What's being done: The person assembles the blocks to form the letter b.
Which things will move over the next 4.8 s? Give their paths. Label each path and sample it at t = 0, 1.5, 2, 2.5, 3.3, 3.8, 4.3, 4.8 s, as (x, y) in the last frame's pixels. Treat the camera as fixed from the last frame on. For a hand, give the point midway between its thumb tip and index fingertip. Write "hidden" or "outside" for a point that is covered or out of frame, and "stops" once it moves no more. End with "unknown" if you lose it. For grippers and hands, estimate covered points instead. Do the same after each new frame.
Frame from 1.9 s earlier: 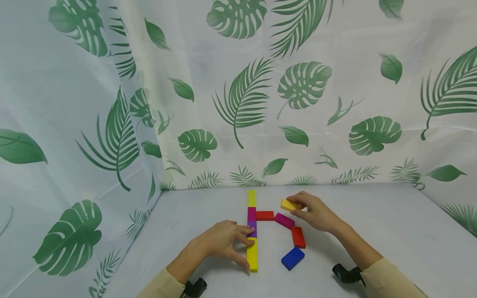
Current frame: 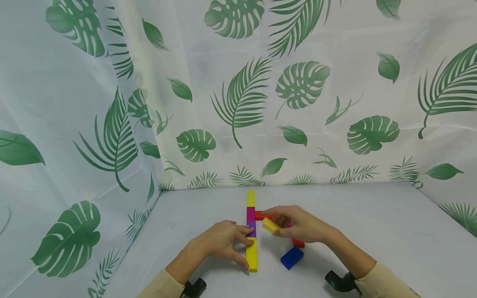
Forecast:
pale yellow block: (271, 225) (267, 247) (266, 250) (266, 253) (266, 256) stops
right hand: (274, 223) (271, 246) (270, 250) (271, 253) (271, 257) (270, 258) (278, 243) (291, 253)

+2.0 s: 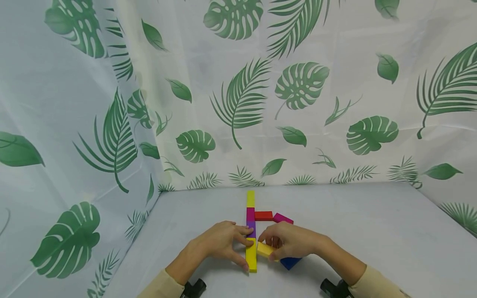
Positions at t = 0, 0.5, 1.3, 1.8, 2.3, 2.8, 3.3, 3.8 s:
right hand: (270, 250) (271, 254) (271, 258) (270, 258) (278, 244) (291, 253) (293, 259) (293, 259)

